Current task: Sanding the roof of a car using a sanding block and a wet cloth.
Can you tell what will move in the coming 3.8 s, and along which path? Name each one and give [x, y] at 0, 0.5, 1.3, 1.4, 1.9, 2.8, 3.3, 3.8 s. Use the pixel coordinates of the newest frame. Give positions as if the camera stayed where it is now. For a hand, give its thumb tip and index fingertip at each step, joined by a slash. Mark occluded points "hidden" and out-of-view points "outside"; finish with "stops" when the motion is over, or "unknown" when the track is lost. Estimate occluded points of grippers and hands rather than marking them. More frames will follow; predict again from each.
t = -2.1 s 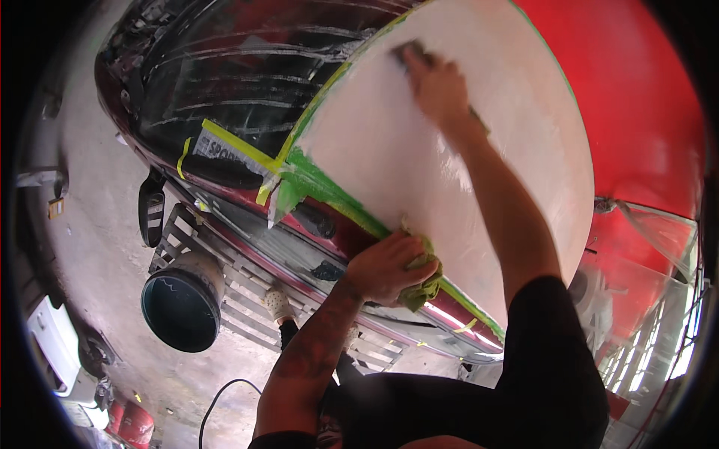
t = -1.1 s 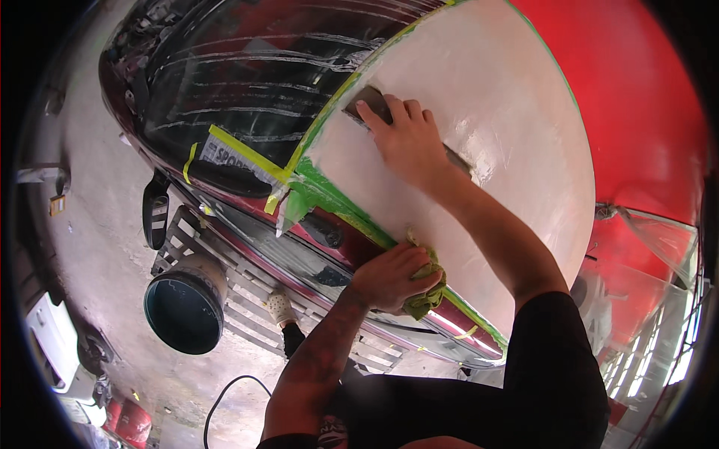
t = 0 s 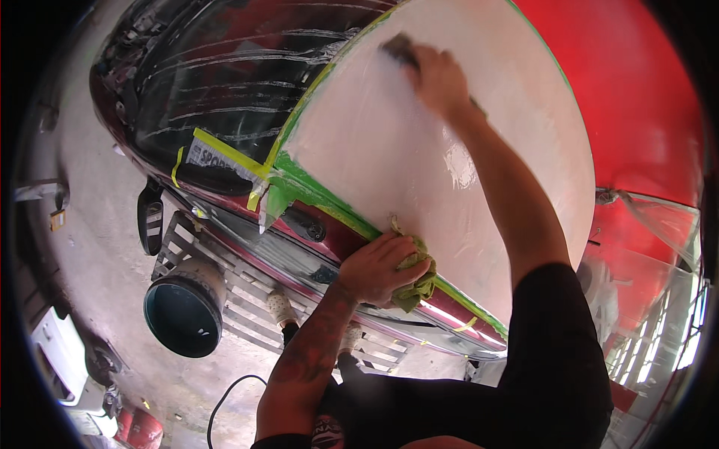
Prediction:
dark rectangular sanding block: [433, 76] [448, 99] [432, 144] [435, 172] [420, 151] [427, 79] [458, 69] [476, 59]
green cloth: [413, 272] [406, 275] [393, 280] [397, 279] [392, 280] [397, 279] stops
left hand: [404, 295]/[425, 264] [403, 292]/[421, 265] [389, 290]/[411, 267] [391, 294]/[413, 269] [395, 292]/[411, 271] [395, 287]/[412, 266] [397, 282]/[416, 269] [396, 277]/[412, 265]
right hand: [404, 79]/[401, 55] [432, 104]/[427, 75] [424, 147]/[416, 114] [424, 168]/[414, 136] [409, 152]/[398, 122] [414, 88]/[406, 60] [447, 77]/[443, 51] [463, 62]/[460, 40]

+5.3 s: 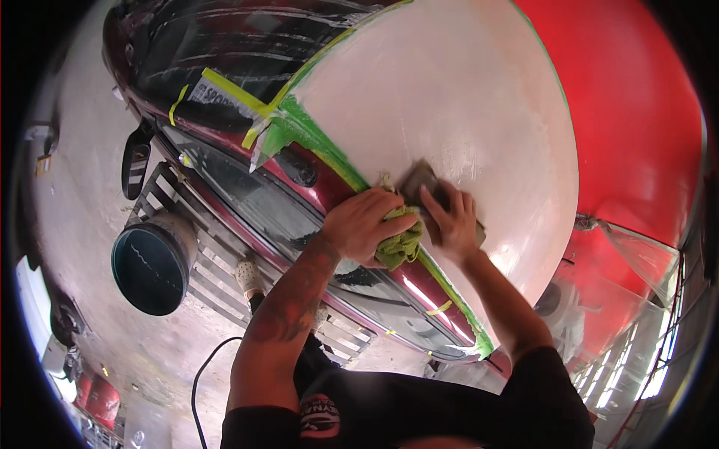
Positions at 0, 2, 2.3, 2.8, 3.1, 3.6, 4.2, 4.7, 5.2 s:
dark rectangular sanding block: [443, 203] [385, 120] [419, 69] [430, 61] [381, 103] [417, 160] [450, 124] [471, 119] [477, 122]
green cloth: [399, 236] [383, 223] [393, 225] [395, 228] [382, 230] [382, 234] [378, 239] [372, 240] [370, 241]
left hand: [389, 256]/[418, 219] [380, 242]/[397, 201] [384, 247]/[399, 205] [386, 247]/[401, 205] [379, 249]/[391, 208] [378, 253]/[389, 212] [375, 254]/[384, 217] [372, 253]/[376, 222] [370, 255]/[373, 223]
right hand: [425, 208]/[419, 181] [376, 109]/[364, 80] [401, 67]/[394, 41] [408, 54]/[403, 29] [374, 97]/[357, 70] [415, 167]/[396, 136] [446, 132]/[436, 99] [468, 128]/[460, 96] [471, 127]/[463, 97]

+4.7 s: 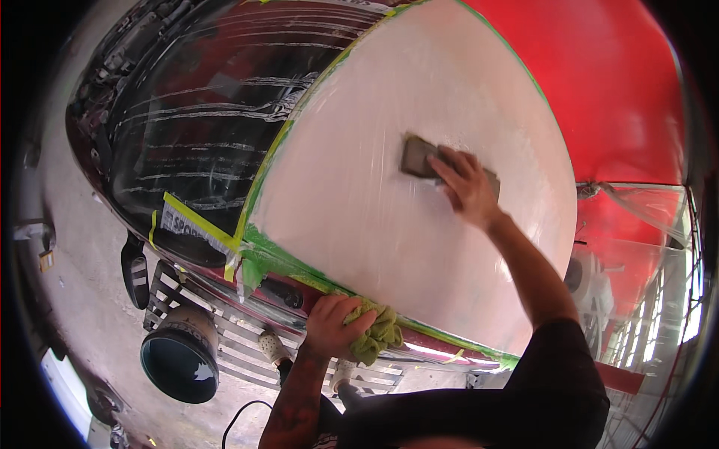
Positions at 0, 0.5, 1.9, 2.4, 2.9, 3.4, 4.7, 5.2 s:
dark rectangular sanding block: [451, 169] [458, 170] [386, 120] [355, 182] [387, 222] [471, 225] [448, 253] [461, 253]
green cloth: [373, 330] [371, 331] [375, 327] [376, 327] [380, 306] [209, 361] [193, 340] [512, 215]
left hand: [376, 340]/[373, 314] [374, 341]/[370, 316] [377, 336]/[380, 311] [379, 332]/[379, 306] [386, 327]/[388, 290] [191, 373]/[188, 346] [204, 333]/[195, 311] [506, 231]/[512, 210]
right hand: [450, 177]/[433, 148] [453, 175]/[437, 148] [377, 110]/[365, 80] [341, 172]/[323, 142] [382, 229]/[360, 204] [466, 229]/[465, 201] [436, 264]/[438, 240] [439, 253]/[441, 232]

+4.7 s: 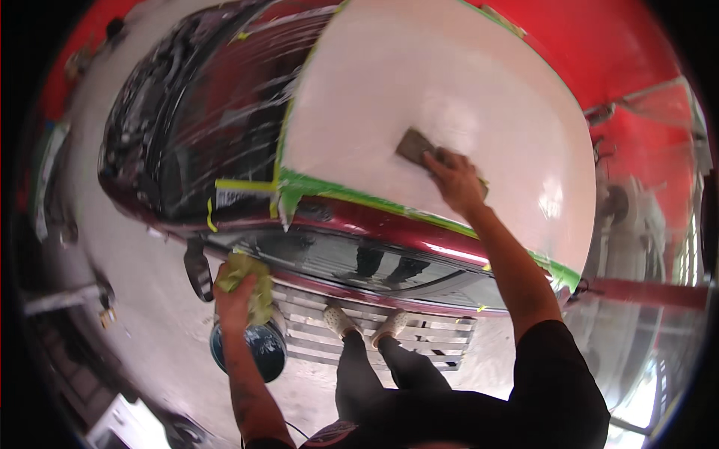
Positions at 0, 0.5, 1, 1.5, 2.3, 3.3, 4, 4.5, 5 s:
dark rectangular sanding block: [442, 164] [456, 165] [463, 111] [436, 75] [427, 158] [364, 94] [353, 100] [351, 94] [352, 102]
green cloth: [247, 285] [466, 106] [357, 164] [363, 176] [367, 183] [372, 183] [380, 183] stops
left hand: [256, 275]/[248, 261] [469, 121]/[464, 103] [371, 189]/[349, 153] [376, 196]/[350, 164] [379, 202]/[359, 167] [388, 199]/[365, 165] [393, 203]/[374, 167] stops
right hand: [436, 177]/[428, 156] [436, 169]/[430, 151] [452, 122]/[446, 103] [427, 90]/[417, 73] [430, 165]/[411, 142] [365, 108]/[348, 89] [343, 109]/[326, 97] [342, 98]/[324, 84] [342, 102]/[323, 86]

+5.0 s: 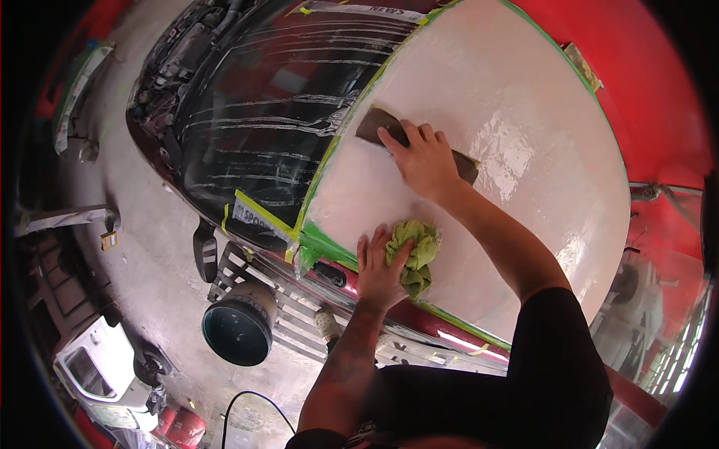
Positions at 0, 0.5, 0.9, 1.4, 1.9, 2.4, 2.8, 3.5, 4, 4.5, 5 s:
dark rectangular sanding block: [417, 146] [429, 169] [462, 98] [474, 63] [463, 68] [438, 110] [463, 98] [491, 142] [454, 199] [484, 211] [538, 159]
green cloth: [412, 256] [412, 257] [412, 253] [412, 258] [412, 258] [409, 259] [408, 259] [405, 262] [401, 256] [400, 251] [392, 241]
left hand: [419, 275]/[414, 240] [415, 275]/[411, 241] [418, 272]/[413, 240] [415, 272]/[409, 243] [415, 275]/[409, 246] [410, 277]/[407, 246] [414, 276]/[407, 245] [412, 277]/[404, 248] [406, 273]/[397, 242] [407, 266]/[398, 234] [398, 260]/[377, 226]
right hand: [405, 140]/[389, 114] [418, 161]/[402, 136] [447, 109]/[447, 85] [459, 73]/[451, 50] [447, 74]/[435, 52] [433, 114]/[415, 87] [459, 111]/[456, 82] [489, 145]/[484, 118] [451, 200]/[442, 175] [478, 223]/[482, 197] [527, 173]/[532, 150]

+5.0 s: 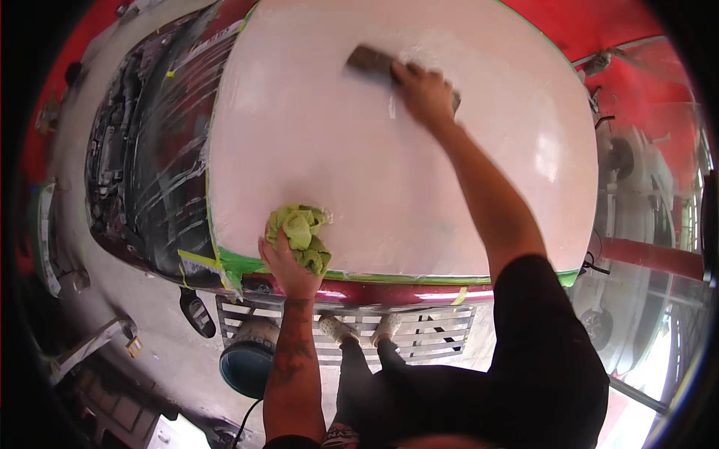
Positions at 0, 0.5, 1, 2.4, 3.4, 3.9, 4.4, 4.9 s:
dark rectangular sanding block: [403, 79] [417, 58] [410, 111] [430, 171] [416, 133] [415, 97] [413, 72] [423, 50]
green cloth: [299, 236] [300, 237] [296, 238] [306, 219] [305, 229] [297, 232] stops
left hand: [318, 249]/[276, 231] [314, 249]/[274, 232] [314, 249]/[273, 231] [333, 236]/[292, 207] [333, 245]/[294, 214] [321, 246]/[280, 223] [314, 250]/[272, 231] [321, 250]/[280, 228]
right hand: [401, 98]/[392, 74] [409, 83]/[401, 59] [428, 129]/[422, 108] [448, 186]/[440, 165] [430, 138]/[428, 118] [427, 119]/[418, 95] [419, 95]/[409, 74] [430, 71]/[420, 51]

